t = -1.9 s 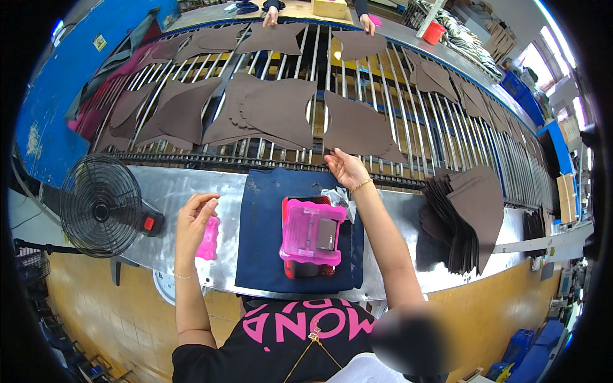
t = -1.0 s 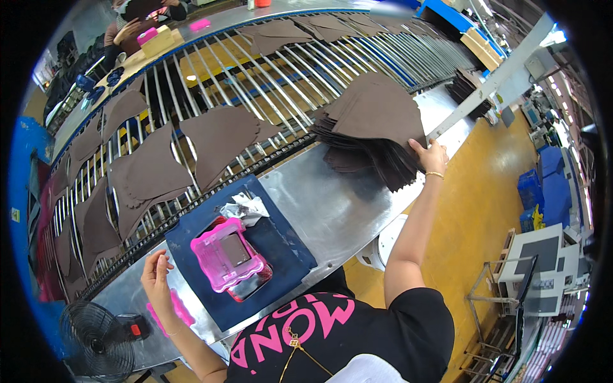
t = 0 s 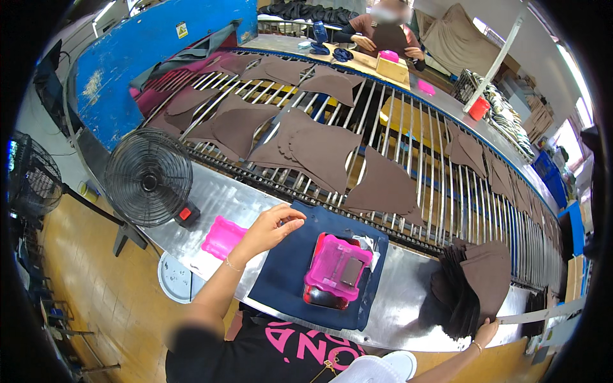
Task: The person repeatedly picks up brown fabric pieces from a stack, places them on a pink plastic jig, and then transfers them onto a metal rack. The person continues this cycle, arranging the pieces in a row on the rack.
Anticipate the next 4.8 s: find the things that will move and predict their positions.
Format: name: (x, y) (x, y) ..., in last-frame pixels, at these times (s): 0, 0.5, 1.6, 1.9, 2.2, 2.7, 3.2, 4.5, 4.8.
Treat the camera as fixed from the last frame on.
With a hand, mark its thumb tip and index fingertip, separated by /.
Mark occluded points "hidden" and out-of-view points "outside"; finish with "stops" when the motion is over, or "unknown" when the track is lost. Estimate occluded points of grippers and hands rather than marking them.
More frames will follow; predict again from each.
brown scalloped fabric piece: (488, 275) (486, 272) (514, 256) (445, 194) (366, 177) (346, 251) (459, 284) (375, 168) (382, 176)
brown scalloped fabric piece: hidden hidden (470, 282) (470, 282) (470, 282) (470, 282) hidden (492, 278) (509, 231)
left hand: (301, 221)/(302, 217) (297, 222)/(298, 219) (328, 220)/(331, 209) (340, 217)/(342, 193) (247, 191)/(250, 187) (277, 226)/(276, 226) (376, 285)/(391, 266) (353, 179)/(342, 167) (384, 200)/(383, 170)
right hand: (488, 318)/(496, 317) (487, 317)/(489, 323) (512, 309)/(515, 309) (460, 272)/(467, 268) (372, 258)/(381, 251) (390, 280)/(385, 275) (468, 324)/(467, 324) (496, 317)/(504, 315) (507, 296)/(516, 290)

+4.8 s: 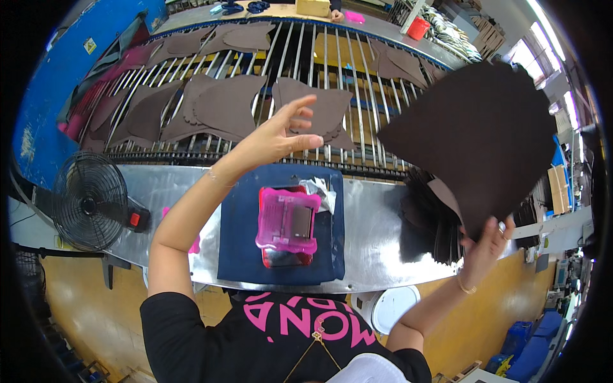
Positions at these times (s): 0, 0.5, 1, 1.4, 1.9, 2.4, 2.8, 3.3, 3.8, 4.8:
brown scalloped fabric piece: (479, 144) (258, 128) (311, 210) (428, 222) (397, 149) (320, 112) (319, 118) (297, 116) stops
brown scalloped fabric piece: hidden (468, 188) (468, 188) (468, 188) (468, 188) (468, 188) (473, 191) (498, 180) (339, 100) (338, 243)
left hand: (316, 136)/(311, 105) (162, 156)/(160, 150) (231, 200)/(231, 197) (324, 230)/(329, 218) (359, 103)/(358, 96) (286, 101)/(288, 101) (286, 98)/(279, 90) (279, 118)/(278, 106) (192, 174)/(194, 165) (259, 219)/(261, 210)
right hand: (495, 217)/(503, 210) (311, 203)/(315, 197) (368, 230)/(363, 228) (450, 262)/(453, 257) (499, 228)/(508, 219) (470, 243)/(478, 248) (469, 244)/(476, 251) (504, 234)/(506, 227) (370, 205)/(373, 190) (384, 249)/(380, 244)

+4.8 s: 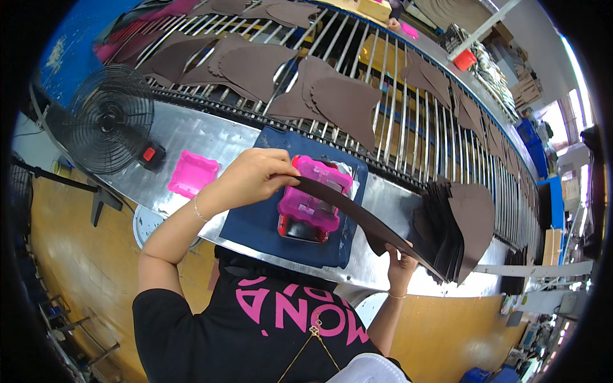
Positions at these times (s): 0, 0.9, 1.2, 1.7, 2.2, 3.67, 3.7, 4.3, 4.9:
brown scalloped fabric piece: (369, 222) (321, 1) (305, 15) (309, 37) (294, 33) stops
brown scalloped fabric piece: (474, 220) (474, 220) (474, 220) (474, 220) (474, 220) (476, 231) (479, 226) (378, 99) (327, 145)
left hand: (292, 182)/(296, 174) (245, 131)/(248, 116) (245, 144)/(251, 131) (246, 145)/(254, 134) (247, 141)/(252, 131) (271, 136)/(269, 139) (273, 135)/(271, 137) (262, 102)/(267, 97) (224, 140)/(225, 137)
right hand: (392, 247)/(390, 241) (366, 39)/(370, 35) (332, 36)/(335, 33) (351, 57)/(348, 51) (354, 55)/(353, 48) (481, 265)/(486, 267) (486, 262)/(490, 263) (407, 183)/(411, 171) (363, 207)/(362, 202)

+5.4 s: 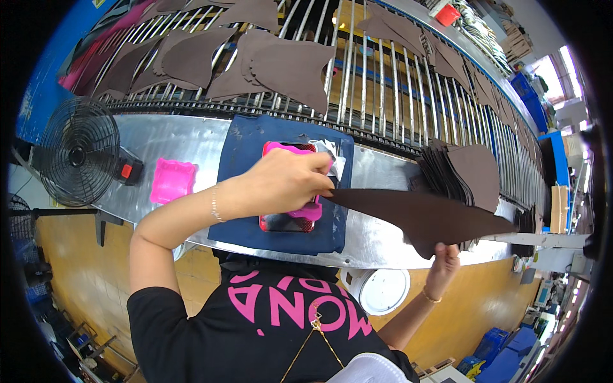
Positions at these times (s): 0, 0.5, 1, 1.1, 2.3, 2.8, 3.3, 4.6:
brown scalloped fabric piece: (426, 216) (400, 79) (375, 103) stops
brown scalloped fabric piece: (478, 174) (478, 174) (478, 174) (478, 174) (445, 76) (282, 71) (352, 181) (352, 81)
left hand: (320, 193)/(324, 186) (270, 109)/(275, 89) (209, 131)/(211, 117) (210, 129)/(213, 116) (271, 109)/(269, 78) (147, 126)/(150, 118) (254, 158)/(254, 153) (189, 111)/(185, 97)
right hand: (438, 243)/(438, 239) (448, 124)/(450, 116) (416, 116)/(420, 110) (420, 112)/(426, 106) (494, 179)/(489, 172) (314, 169)/(321, 161) (376, 217)/(376, 215) (375, 100)/(383, 105)

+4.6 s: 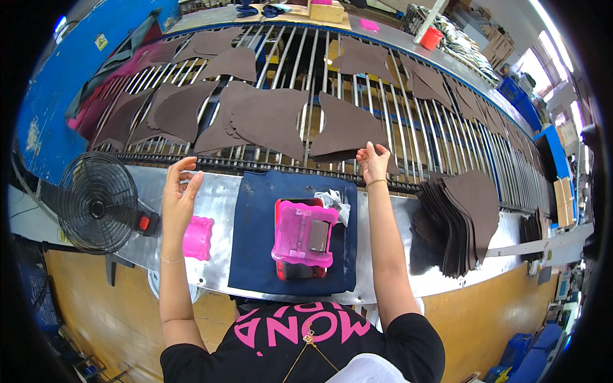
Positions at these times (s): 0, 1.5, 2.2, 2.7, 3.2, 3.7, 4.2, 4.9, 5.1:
brown scalloped fabric piece: (347, 128) (330, 135) (330, 135) (330, 135) (330, 135) (330, 135) (330, 135) hidden hidden
brown scalloped fabric piece: (476, 203) (452, 130) (301, 158) (407, 236) (442, 193) (361, 108) (333, 119) stops
left hand: (202, 174)/(197, 159) (294, 185)/(285, 151) (180, 196)/(181, 191) (304, 228)/(304, 223) (406, 131)/(409, 132) (339, 80)/(348, 42) (226, 156)/(217, 128) (261, 168)/(257, 141) (268, 176)/(264, 148)
right hand: (371, 142)/(378, 145) (489, 209)/(490, 200) (336, 227)/(336, 222) (403, 269)/(406, 265) (480, 226)/(489, 213) (373, 139)/(378, 133) (373, 139)/(377, 143) (481, 240)/(489, 246) (498, 233)/(501, 232)

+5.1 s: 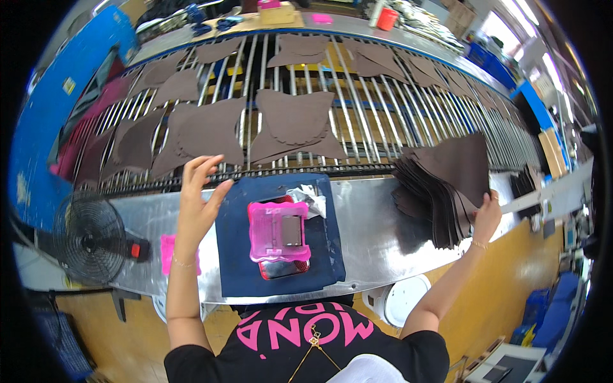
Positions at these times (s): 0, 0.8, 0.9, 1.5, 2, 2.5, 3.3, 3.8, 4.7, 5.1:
brown scalloped fabric piece: (460, 167) (261, 126) (250, 132) (327, 223) (445, 232) (310, 111) (290, 125) (288, 127) (282, 131) (282, 131)
brown scalloped fabric piece: hidden (455, 170) (455, 170) (455, 170) (455, 170) (455, 170) (457, 164) (373, 78) (322, 220) (420, 216)
left hand: (232, 183)/(223, 157) (160, 193)/(163, 188) (148, 204)/(150, 198) (241, 225)/(240, 220) (382, 226)/(380, 208) (273, 115)/(273, 103) (261, 126)/(248, 113) (276, 147)/(276, 143) (233, 220)/(231, 216) (320, 226)/(317, 221)
right hand: (486, 195)/(489, 193) (312, 207)/(317, 196) (297, 214)/(302, 204) (367, 237)/(362, 234) (477, 239)/(476, 236) (467, 204)/(480, 204) (482, 200)/(485, 196) (422, 179)/(424, 167) (361, 239)/(357, 234) (446, 241)/(445, 238)

